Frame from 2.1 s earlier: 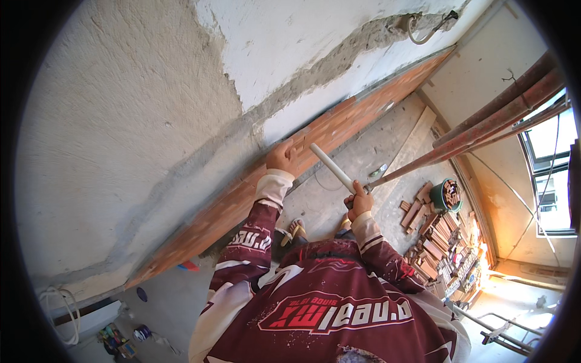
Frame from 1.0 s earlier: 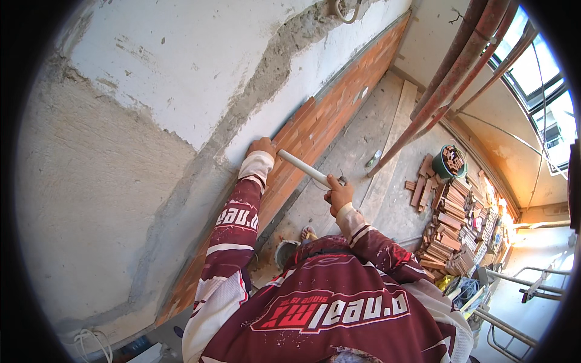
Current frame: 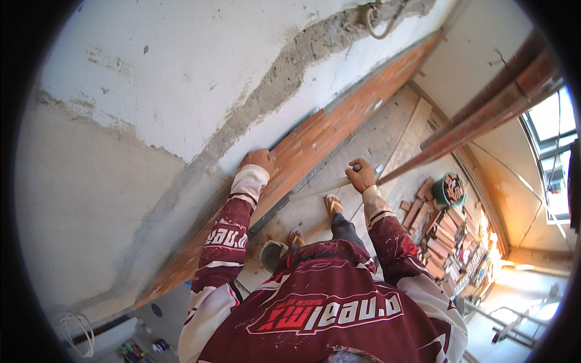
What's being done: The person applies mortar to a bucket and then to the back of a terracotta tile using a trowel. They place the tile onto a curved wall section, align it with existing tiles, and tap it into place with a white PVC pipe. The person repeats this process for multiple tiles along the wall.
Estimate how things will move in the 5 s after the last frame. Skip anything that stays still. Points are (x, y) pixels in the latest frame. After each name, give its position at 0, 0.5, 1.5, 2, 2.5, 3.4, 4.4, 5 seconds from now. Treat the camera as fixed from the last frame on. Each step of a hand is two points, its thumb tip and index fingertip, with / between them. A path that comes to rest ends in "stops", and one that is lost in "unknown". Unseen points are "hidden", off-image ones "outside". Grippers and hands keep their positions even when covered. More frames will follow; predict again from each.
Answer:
white PVC pipe tapping tool: (322, 188) (312, 160) (324, 168) (324, 174) (323, 175) (326, 175) (310, 156) (305, 150)
right hand: (346, 169)/(351, 165) (325, 129)/(323, 120) (346, 150)/(350, 158) (348, 178)/(352, 185) (344, 185)/(349, 191) (354, 180)/(353, 187) (325, 124)/(326, 118) (321, 121)/(321, 122)

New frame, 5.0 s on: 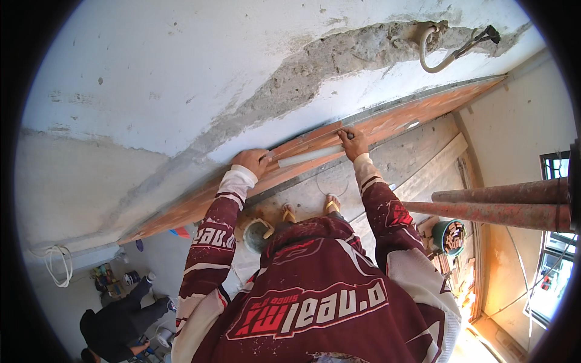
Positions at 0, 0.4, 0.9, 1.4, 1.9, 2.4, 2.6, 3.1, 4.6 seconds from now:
white PVC pipe tapping tool: (312, 155) (313, 156) (329, 173) (309, 183) (308, 182) (312, 182) (333, 181) (341, 171) (333, 134)
right hand: (340, 131)/(340, 132) (339, 132)/(339, 131) (359, 174)/(357, 180) (336, 194)/(337, 201) (330, 202)/(330, 208) (332, 201)/(333, 208) (349, 202)/(346, 207) (357, 192)/(356, 198) (347, 131)/(343, 123)

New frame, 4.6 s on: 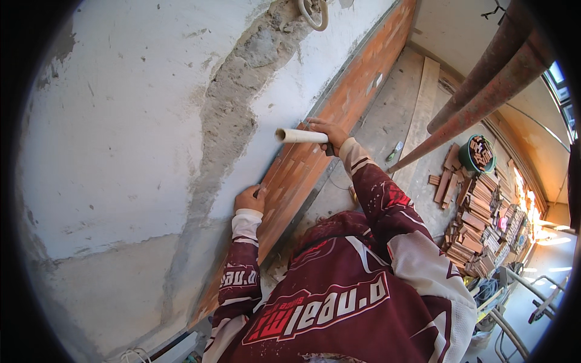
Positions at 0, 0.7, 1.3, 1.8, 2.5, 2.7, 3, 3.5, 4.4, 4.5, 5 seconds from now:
white PVC pipe tapping tool: (304, 136) (322, 119) (333, 139) (339, 166) (331, 177) (328, 179) (326, 182) (321, 198) (315, 198) (326, 193) (348, 160)
left hand: (264, 190)/(258, 187) (264, 191)/(256, 187) (266, 190)/(259, 185) (266, 189)/(260, 186) (265, 189)/(260, 185) (265, 189)/(260, 184) (265, 186)/(261, 182) (256, 194)/(251, 186) (266, 247)/(262, 240) (267, 250)/(262, 242) (276, 224)/(271, 214)
right hand: (313, 126)/(308, 121) (322, 115)/(317, 121) (350, 136)/(348, 140) (366, 155)/(368, 157) (357, 177)/(363, 182) (353, 181)/(360, 186) (350, 185)/(356, 190) (344, 201)/(351, 203) (337, 200)/(343, 202) (348, 197)/(353, 200) (369, 168)/(370, 169)

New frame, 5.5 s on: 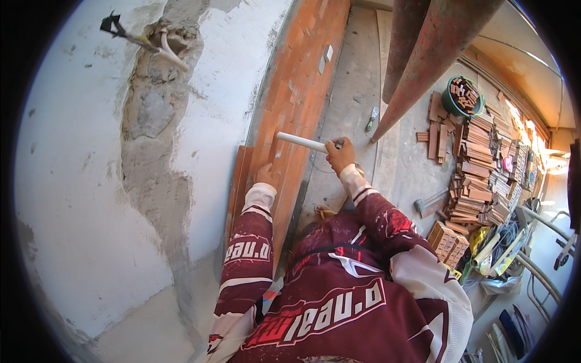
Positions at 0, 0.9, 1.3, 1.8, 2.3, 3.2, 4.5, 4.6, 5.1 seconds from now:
white PVC pipe tapping tool: (304, 142) (302, 148) (304, 144) (303, 146) (304, 146) (307, 118) (293, 177) (290, 184) (287, 185)
left hand: (279, 173)/(270, 165) (276, 181)/(268, 171) (282, 203)/(276, 194) (278, 230)/(273, 221) (276, 244)/(271, 237) (279, 252)/(274, 251) (263, 221)/(260, 217) (259, 218)/(257, 214) (258, 225)/(254, 219)
right hand: (328, 143)/(333, 143) (327, 148)/(330, 151) (328, 147)/(331, 151) (327, 148)/(330, 152) (325, 148)/(330, 152) (333, 120)/(338, 125) (319, 171)/(324, 172) (316, 178)/(321, 179) (314, 188)/(319, 188)

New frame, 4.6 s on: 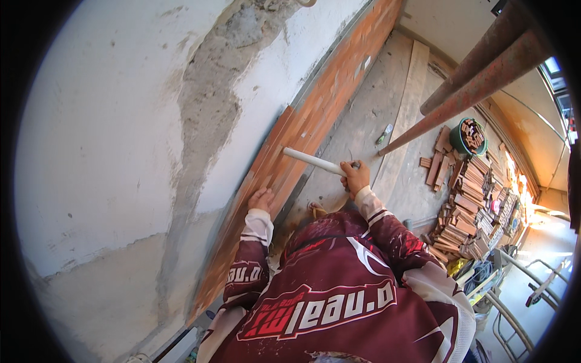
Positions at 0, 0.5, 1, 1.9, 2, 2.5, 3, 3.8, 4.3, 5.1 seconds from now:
white PVC pipe tapping tool: (316, 162) (312, 163) (300, 186) (302, 206) (298, 207) (308, 203) (400, 217) (351, 127) (345, 93) (354, 80)
left hand: (268, 191)/(264, 188) (265, 198)/(259, 193) (263, 210)/(255, 202) (256, 218)/(252, 213) (254, 218)/(252, 212) (251, 218)/(255, 211) (273, 258)/(273, 256) (337, 276)/(331, 272) (344, 301)/(344, 302) (332, 288)/(327, 285)
right hand: (344, 162)/(347, 165) (340, 170)/(343, 173) (327, 185)/(332, 186) (327, 201)/(332, 203) (322, 202)/(326, 205) (337, 200)/(338, 202) (408, 219)/(406, 221) (363, 147)/(361, 141) (362, 113)/(361, 107) (370, 102)/(371, 97)

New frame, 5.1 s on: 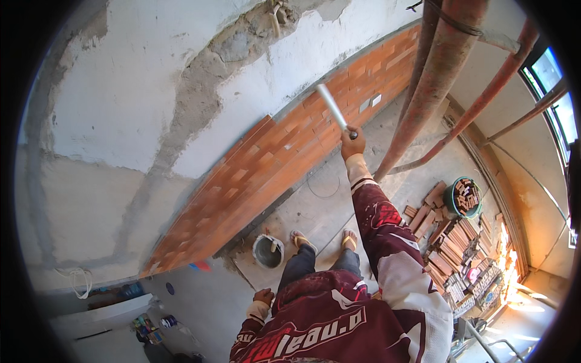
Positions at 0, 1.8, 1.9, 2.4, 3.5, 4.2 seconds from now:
white PVC pipe tapping tool: (334, 109) (336, 223) (346, 208) (352, 210) stops
left hand: (271, 293)/(268, 290) (310, 308)/(299, 307) (306, 301)/(296, 300) (301, 307)/(292, 307) (287, 284)/(286, 287) (264, 253)/(262, 259)
right hand: (344, 131)/(347, 127) (341, 229)/(343, 231) (356, 222)/(353, 221) (360, 228)/(360, 226) (273, 250)/(274, 248) (280, 258)/(282, 255)

